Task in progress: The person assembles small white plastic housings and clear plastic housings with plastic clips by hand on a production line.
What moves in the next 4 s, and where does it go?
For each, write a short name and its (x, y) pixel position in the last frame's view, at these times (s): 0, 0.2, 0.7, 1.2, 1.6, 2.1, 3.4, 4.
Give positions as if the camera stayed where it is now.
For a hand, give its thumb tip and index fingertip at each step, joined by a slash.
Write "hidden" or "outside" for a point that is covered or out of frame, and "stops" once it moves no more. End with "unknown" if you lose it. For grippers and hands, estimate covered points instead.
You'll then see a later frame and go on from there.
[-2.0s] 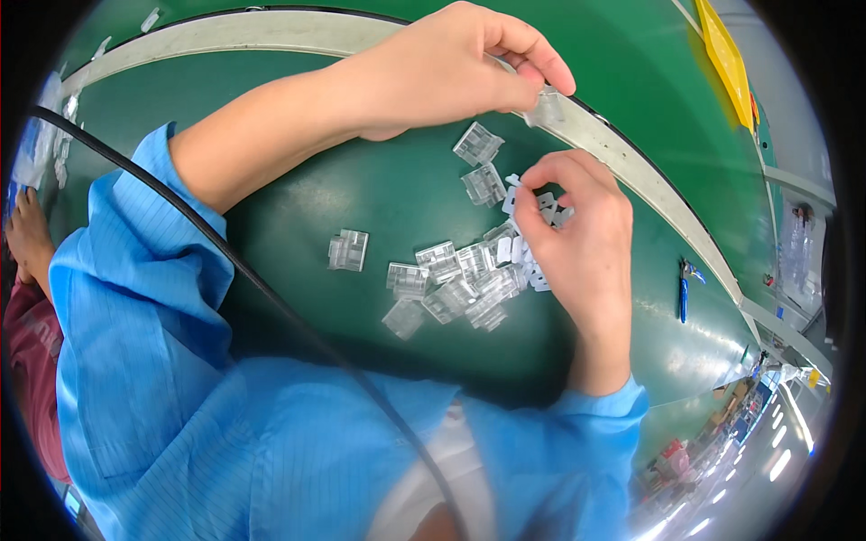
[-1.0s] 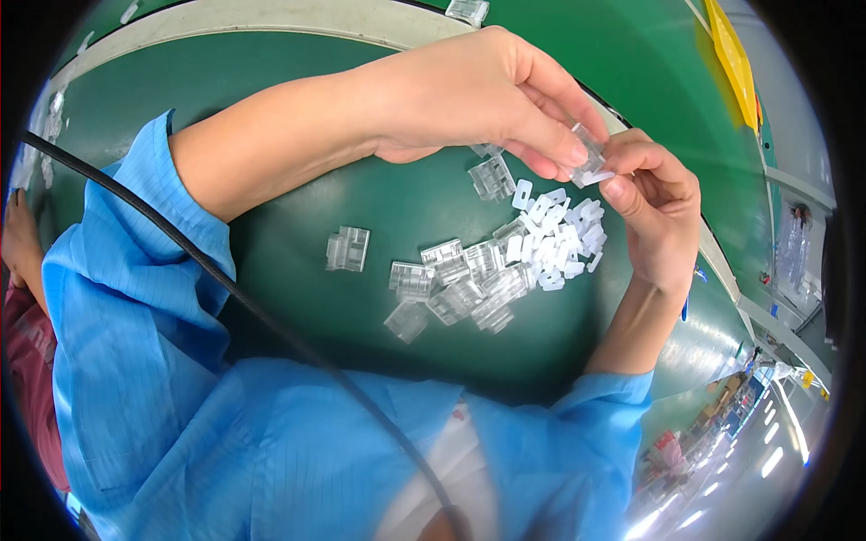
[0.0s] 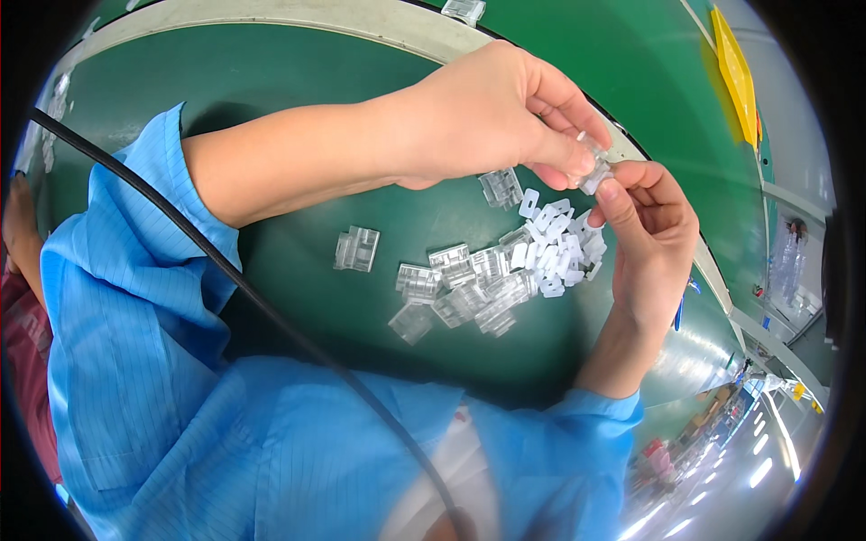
clear plastic housing: (593, 164) (592, 161) (590, 169) (584, 175) (584, 186) (579, 177) (592, 165) (583, 155)
small white plastic clip: (598, 180) (598, 178) (592, 192) (593, 199) (594, 213) (585, 197) (596, 176) (593, 166)
left hand: (589, 166)/(594, 154) (592, 162)/(597, 150) (587, 174)/(591, 161) (583, 181)/(590, 169) (577, 188)/(586, 176) (581, 178)/(589, 168) (600, 159)/(603, 151) (596, 153)/(599, 142)
right hand: (602, 182)/(606, 170) (599, 182)/(605, 171) (593, 197)/(606, 184) (593, 207)/(604, 188) (593, 223)/(599, 204) (590, 207)/(601, 191) (593, 187)/(611, 174) (575, 181)/(601, 156)

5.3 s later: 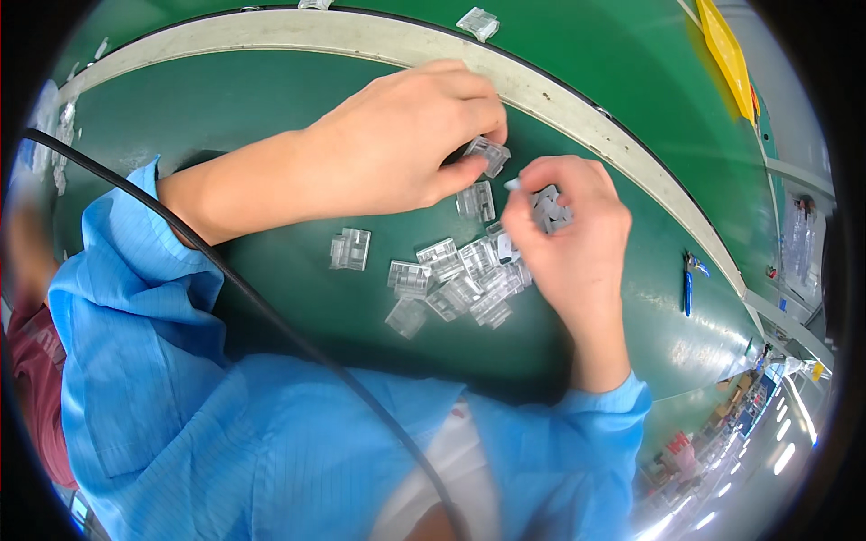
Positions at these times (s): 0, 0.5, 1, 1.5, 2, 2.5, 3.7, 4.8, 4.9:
clear plastic housing: (487, 154) (563, 124) (558, 96) (571, 141) (570, 151) (565, 152) (567, 144) (573, 135) (575, 135)
small white plastic clip: (513, 184) (591, 124) (587, 136) (580, 164) (579, 171) (578, 169) (582, 165) (584, 143) (585, 142)
left hand: (477, 150)/(500, 130) (559, 140)/(569, 134) (559, 93)/(557, 87) (563, 130)/(573, 120) (566, 142)/(574, 138) (569, 146)/(578, 136) (569, 140)/(576, 134) (570, 140)/(580, 127) (572, 136)/(584, 126)
right hand: (525, 193)/(535, 183) (611, 138)/(594, 122) (594, 150)/(602, 134) (595, 174)/(602, 151) (584, 180)/(593, 162) (583, 175)/(600, 161) (582, 178)/(604, 162) (569, 173)/(589, 141) (572, 171)/(592, 140)

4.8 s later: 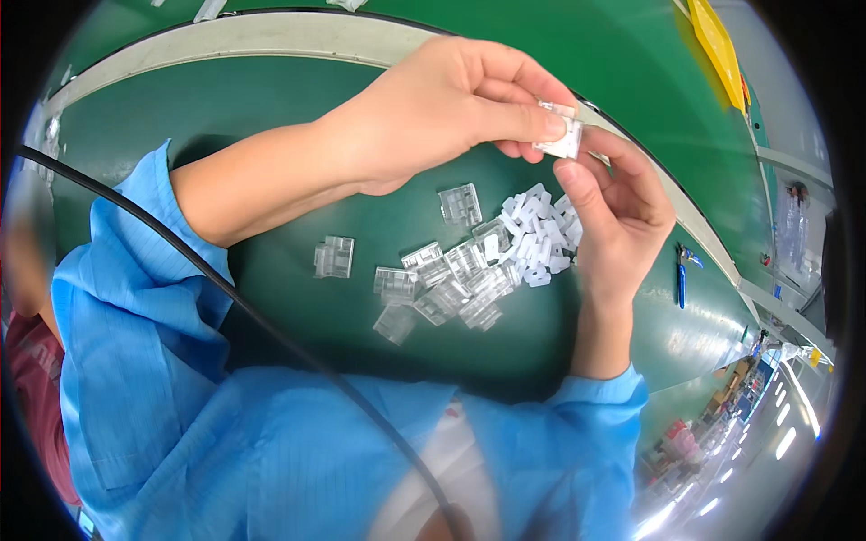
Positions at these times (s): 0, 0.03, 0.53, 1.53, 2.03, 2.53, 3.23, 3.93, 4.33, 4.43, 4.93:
clear plastic housing: (559, 131) (560, 131) (524, 63) (410, 6) stops
clear plastic housing: hidden hidden hidden hidden (481, 101) (505, 123) (542, 124) (543, 121) stops
small white plastic clip: (571, 139) (573, 138) (531, 74) hidden hidden hidden hidden hidden hidden hidden hidden
small white plastic clip: hidden hidden hidden hidden hidden (562, 148) (548, 145) (555, 142) (557, 130) stops
left hand: (556, 136)/(567, 122) (558, 132)/(570, 121) (521, 70)/(527, 57) (461, 233)/(520, 208) (486, 87)/(499, 73) (491, 137)/(507, 113) (529, 110)/(546, 104) (543, 114)/(552, 107) (547, 113)/(548, 104) (547, 113)/(553, 101) (548, 107)/(557, 101)
right hand: (556, 170)/(577, 137) (559, 169)/(580, 136) (560, 149)/(570, 122) (597, 190)/(601, 168) (572, 158)/(569, 132) (581, 152)/(576, 135) (566, 151)/(568, 129) (560, 148)/(576, 139) (563, 140)/(584, 140) (568, 144)/(588, 141) (557, 148)/(574, 132)

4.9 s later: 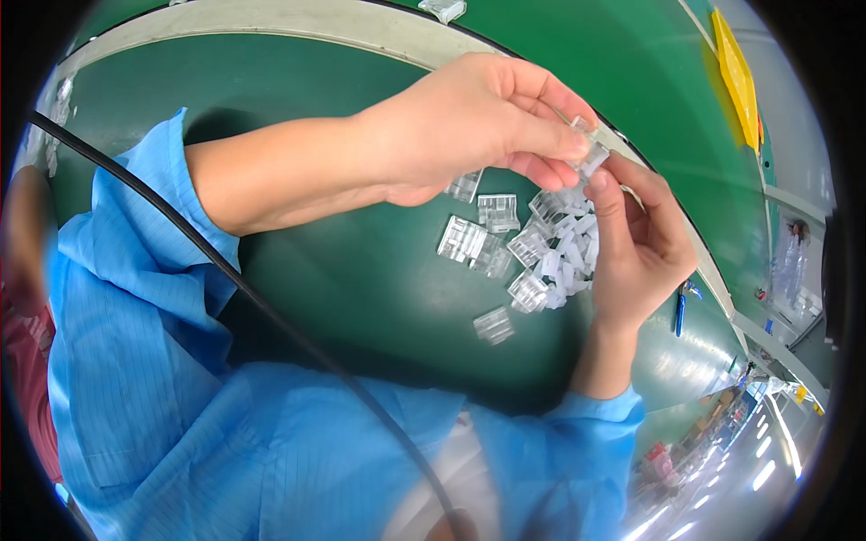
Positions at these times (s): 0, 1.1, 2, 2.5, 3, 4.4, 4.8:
clear plastic housing: (589, 149) (580, 137) (521, 33) stops
clear plastic housing: (464, 185) (464, 185) (522, 178) (568, 135) (553, 151) (566, 176) (568, 179)
small white plastic clip: (594, 161) (584, 145) hidden hidden hidden hidden hidden
small white plastic clip: hidden hidden (579, 149) (598, 154) (602, 148) (580, 196) (585, 205)
left hand: (592, 140)/(596, 132) (558, 132)/(580, 120) (496, 173)/(511, 157) (563, 134)/(553, 138) (544, 168)/(558, 145) (571, 172)/(568, 175) (569, 176)/(568, 182)
right hand: (589, 177)/(607, 164) (581, 171)/(598, 145) (591, 162)/(588, 136) (603, 166)/(607, 142) (610, 160)/(611, 140) (584, 203)/(588, 181) (591, 210)/(592, 189)

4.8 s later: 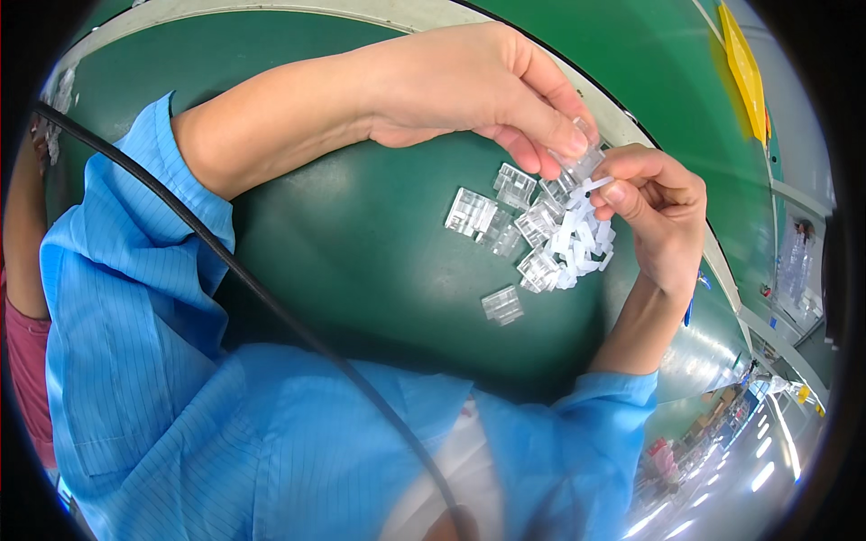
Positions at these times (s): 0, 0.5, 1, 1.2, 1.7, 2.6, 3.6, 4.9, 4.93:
clear plastic housing: (580, 154) (590, 135) (591, 131) (586, 132) (579, 136) (580, 131) (600, 93) outside outside
clear plastic housing: (514, 185) (514, 185) (514, 185) (514, 185) (514, 185) (514, 185) (514, 185) (493, 158) (495, 156)
small white plastic clip: (598, 183) (604, 153) (606, 152) (601, 152) (588, 160) (593, 144) (593, 103) hidden hidden
left hand: (582, 149)/(581, 158) (600, 130)/(599, 134) (598, 124)/(599, 130) (594, 131)/(596, 133) (592, 130)/(592, 140) (588, 128)/(590, 139) (584, 59)/(600, 79) (470, 167)/(515, 159) (466, 169)/(510, 160)
right hand: (604, 187)/(604, 167) (600, 159)/(614, 147) (606, 158)/(626, 149) (600, 159)/(619, 151) (591, 170)/(610, 157) (580, 160)/(607, 138) (611, 141)/(624, 119) (598, 146)/(607, 134) (597, 144)/(607, 133)

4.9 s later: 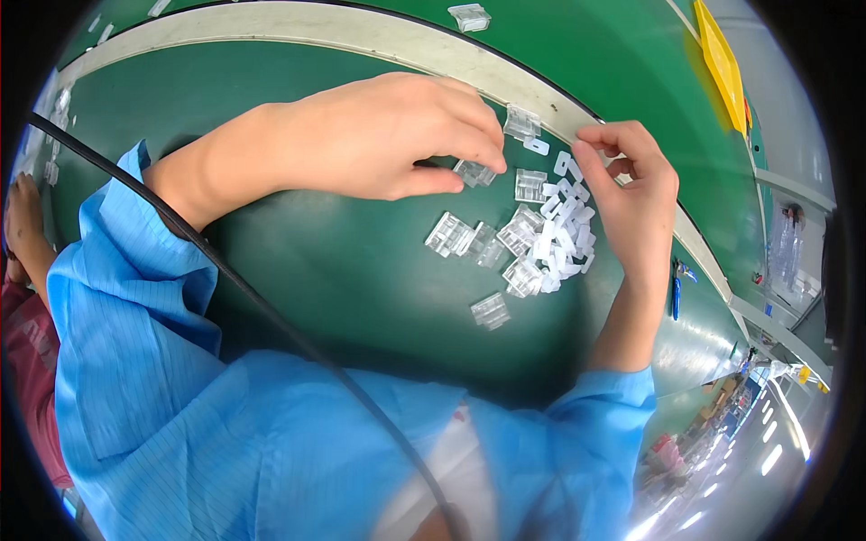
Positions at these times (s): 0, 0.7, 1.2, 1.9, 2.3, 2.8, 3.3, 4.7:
clear plastic housing: (476, 170) (540, 137) (555, 150) (548, 153) (549, 156) (551, 156) (562, 151) (475, 15)
clear plastic housing: (522, 123) hidden hidden hidden hidden hidden hidden (547, 142)
small white plastic clip: hidden (583, 155) (564, 176) (561, 166) (563, 172) (564, 164) (569, 151) hidden
left hand: (451, 184)/(491, 173) (560, 113)/(561, 127) (551, 143)/(564, 133) (561, 148)/(563, 141) (558, 151)/(558, 146) (557, 144)/(566, 146) (561, 125)/(578, 129) (548, 137)/(556, 131)
right hand: (573, 152)/(583, 140) (590, 161)/(585, 138) (577, 183)/(579, 161) (569, 173)/(589, 172) (563, 179)/(586, 177) (558, 185)/(579, 155) (565, 171)/(592, 148) (563, 187)/(569, 167)

